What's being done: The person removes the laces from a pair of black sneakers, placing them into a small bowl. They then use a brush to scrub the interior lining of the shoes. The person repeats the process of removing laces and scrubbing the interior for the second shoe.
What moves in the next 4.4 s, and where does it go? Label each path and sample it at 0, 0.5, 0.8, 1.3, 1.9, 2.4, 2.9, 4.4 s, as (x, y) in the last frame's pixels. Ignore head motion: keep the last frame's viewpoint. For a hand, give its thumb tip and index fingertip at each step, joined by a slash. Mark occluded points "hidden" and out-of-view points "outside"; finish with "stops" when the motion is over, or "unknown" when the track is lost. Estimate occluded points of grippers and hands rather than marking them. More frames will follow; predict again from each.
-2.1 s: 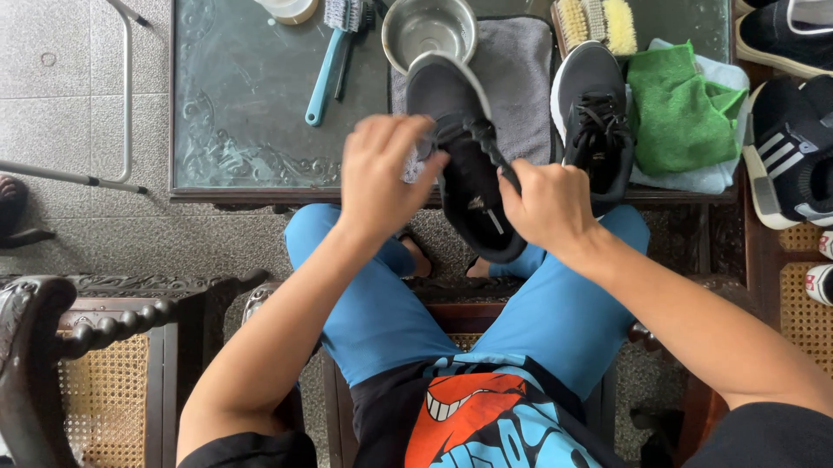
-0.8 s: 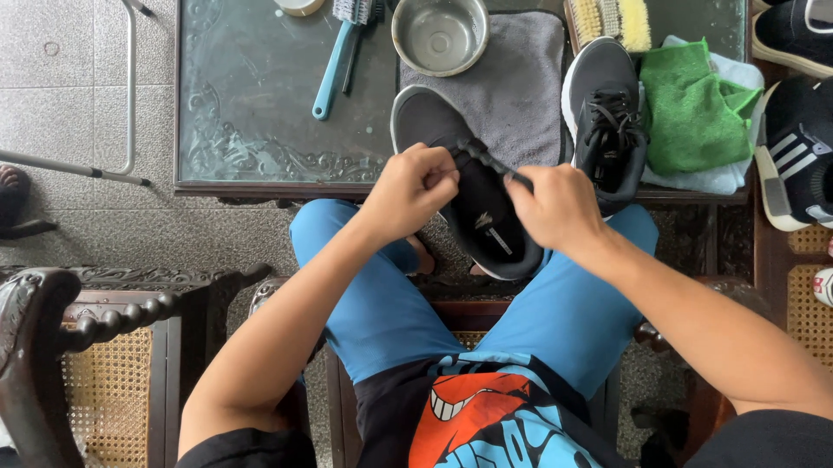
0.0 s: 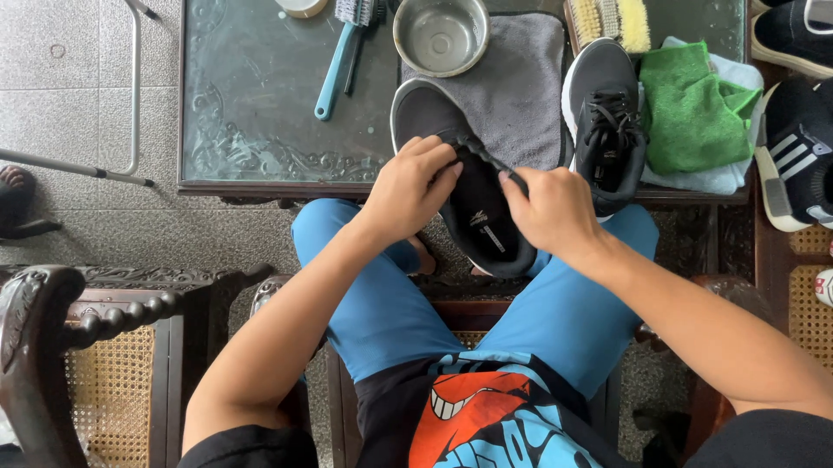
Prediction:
black sneaker with white sole: (466, 177) (470, 165) (473, 158) (470, 169) (472, 156) (463, 175) (469, 130) (434, 118)
black shoelace: (458, 143) (448, 148) (458, 130) (469, 139) (455, 128) (452, 139) (465, 98) (448, 95)
left hand: (458, 169)/(446, 177) (433, 162)/(428, 175) (462, 164)/(431, 140) (465, 155)/(460, 142) (456, 169)/(442, 168) (441, 163)/(432, 158) (440, 159)/(428, 168) (401, 134)/(389, 148)
right hand: (503, 180)/(524, 197) (515, 164)/(535, 197) (510, 174)/(535, 201) (496, 186)/(529, 208) (512, 173)/(531, 186) (497, 191)/(524, 210) (494, 172)/(528, 196) (445, 96)/(463, 93)

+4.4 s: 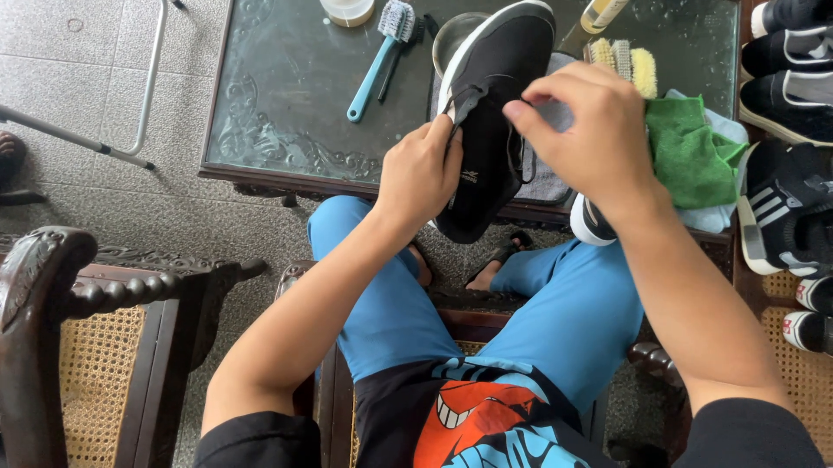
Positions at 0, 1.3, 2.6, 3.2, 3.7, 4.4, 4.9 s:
black sneaker with white sole: (489, 124) (461, 118) (470, 128) (489, 109) (490, 117) (484, 114) (479, 106)
black shoelace: (508, 104) (482, 120) (490, 133) (517, 145) (532, 129) (549, 110) (619, 87)
left hand: (457, 135)/(443, 147) (430, 121)/(422, 136) (445, 131)/(432, 144) (450, 133)/(447, 153) (454, 134)/(447, 156) (444, 125)/(425, 150) (441, 120)/(421, 147)
right hand: (510, 103)/(526, 102) (464, 227)/(481, 228) (481, 151)/(493, 164) (529, 134)/(533, 115) (493, 136)/(495, 142) (589, 71)/(595, 73) (766, 18)/outside

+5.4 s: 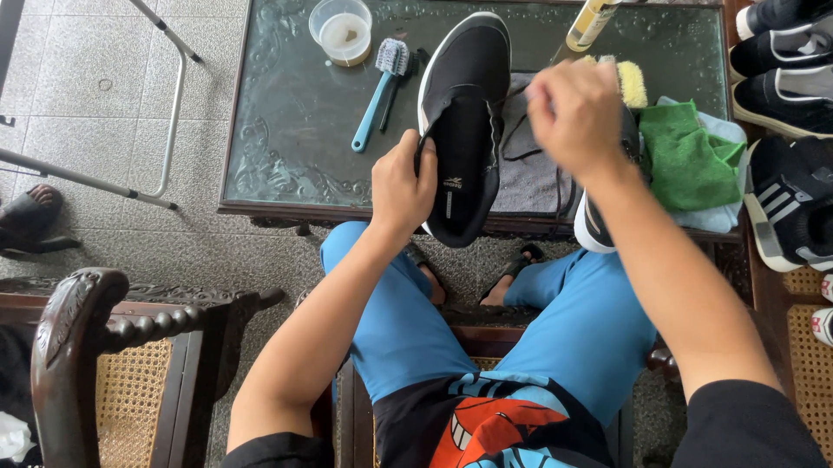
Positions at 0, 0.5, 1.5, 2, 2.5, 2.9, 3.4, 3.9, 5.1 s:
black sneaker with white sole: (463, 130) (472, 136) (471, 167) (497, 149) (478, 149) (459, 173) (400, 181) (400, 156) hidden
black shoelace: (523, 140) (534, 133) (547, 130) (586, 132) (535, 147) (519, 165) (538, 154) (538, 154) (452, 73)
left hand: (427, 144)/(412, 167) (438, 152)/(424, 174) (447, 161)/(432, 182) (459, 154)/(441, 173) (453, 154)/(441, 169) (442, 164)/(433, 178) (388, 162)/(382, 174) (385, 140)/(368, 144) outside
right hand: (539, 85)/(536, 97) (541, 102)/(540, 79) (618, 86)/(622, 90) (679, 66)/(671, 79) (524, 126)/(527, 138) (552, 100)/(552, 120) (543, 141)/(550, 145) (552, 168)/(549, 153) (477, 175)/(467, 199)

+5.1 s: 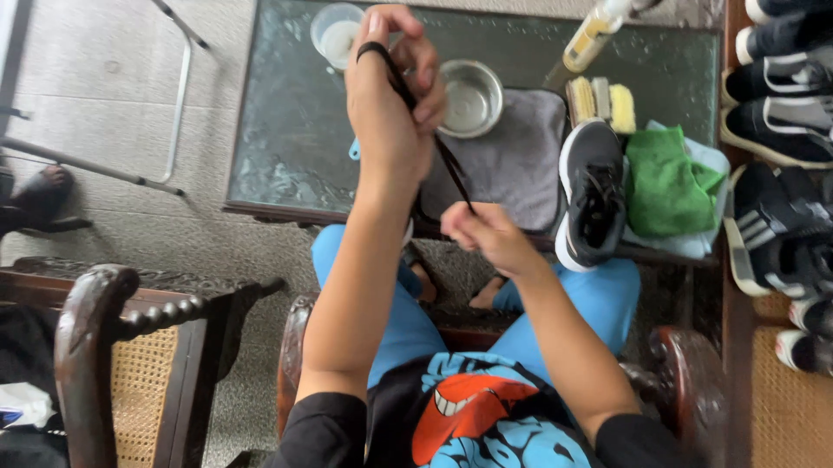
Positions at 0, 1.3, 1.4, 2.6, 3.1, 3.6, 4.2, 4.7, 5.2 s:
black sneaker with white sole: (591, 195) (591, 195) (591, 195) (591, 195) (591, 195) (591, 195) (591, 195) (591, 195) (605, 181)
black shoelace: (432, 137) (436, 147) (434, 160) (349, 10) (366, 21) (364, 29) (376, 59) (376, 59) hidden
small clear plastic cup: (337, 34) (337, 34) (337, 34) (337, 34) (337, 34) (337, 34) (373, 55) stops
left hand: (381, 18)/(412, 33) (386, 155)/(404, 148) (386, 160)/(437, 189) (350, 5)/(354, 13) (381, 39)/(376, 18) (351, 26)/(365, 9) (401, 46)/(375, 22) (355, 21)/(360, 8) (503, 110)/(499, 106)
right hand: (456, 215)/(447, 233) (491, 84)/(485, 138) (459, 101)/(461, 145) (506, 215)/(501, 202) (492, 185)/(484, 174) (503, 194)/(492, 192) (504, 196)/(492, 195) (556, 198)/(549, 192) (622, 210)/(644, 184)

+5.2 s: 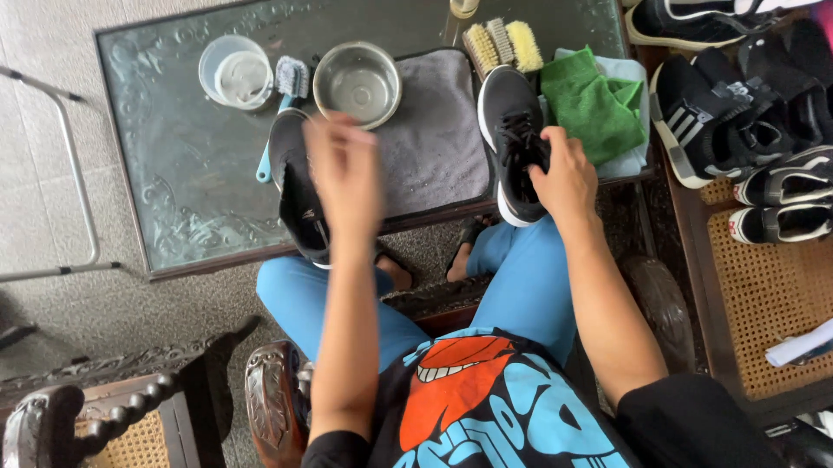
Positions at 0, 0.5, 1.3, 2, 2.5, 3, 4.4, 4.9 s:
black sneaker with white sole: (513, 143) (493, 172) (443, 181) stops
black shoelace: (518, 133) (518, 133) (441, 166) (454, 154) (440, 169) (443, 174) (444, 166) (437, 173)
left hand: (359, 130)/(354, 125) (488, 171)/(487, 157) (442, 187)/(431, 181) (439, 195)/(436, 187) (421, 168)/(436, 173) (358, 185)/(301, 164) (452, 190)/(450, 189) (412, 190)/(408, 155)
right hand: (535, 170)/(545, 140) (525, 166)/(517, 150) (468, 193)/(452, 175) (485, 90)/(477, 101) (446, 203)/(443, 192) (467, 179)/(463, 177) (467, 200)/(469, 184) (470, 198)/(472, 187)

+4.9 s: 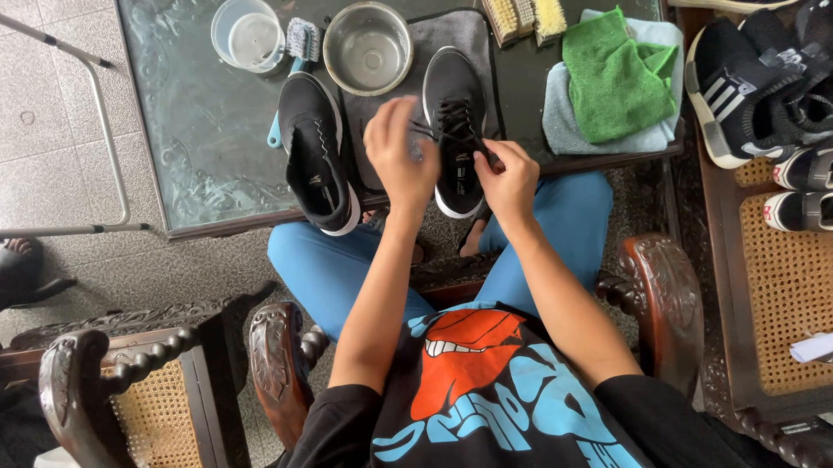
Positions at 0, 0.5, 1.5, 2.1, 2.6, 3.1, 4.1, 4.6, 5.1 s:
black shoelace: (448, 122) (449, 121) (449, 124) (447, 126) (449, 120) (482, 128) (463, 114) (455, 119) (441, 123)
left hand: (420, 139)/(415, 99) (452, 134)/(448, 138) (439, 149)/(429, 156) (439, 149)/(431, 155) (439, 149)/(432, 155) (434, 155)/(420, 119) (463, 128)/(448, 126) (452, 122)/(437, 140) (411, 129)/(398, 91)
right hand: (482, 152)/(485, 139) (480, 154)/(485, 142) (460, 144)/(463, 144) (446, 154)/(448, 151) (464, 149)/(454, 134) (527, 117)/(572, 89) (478, 148)/(478, 131) stops

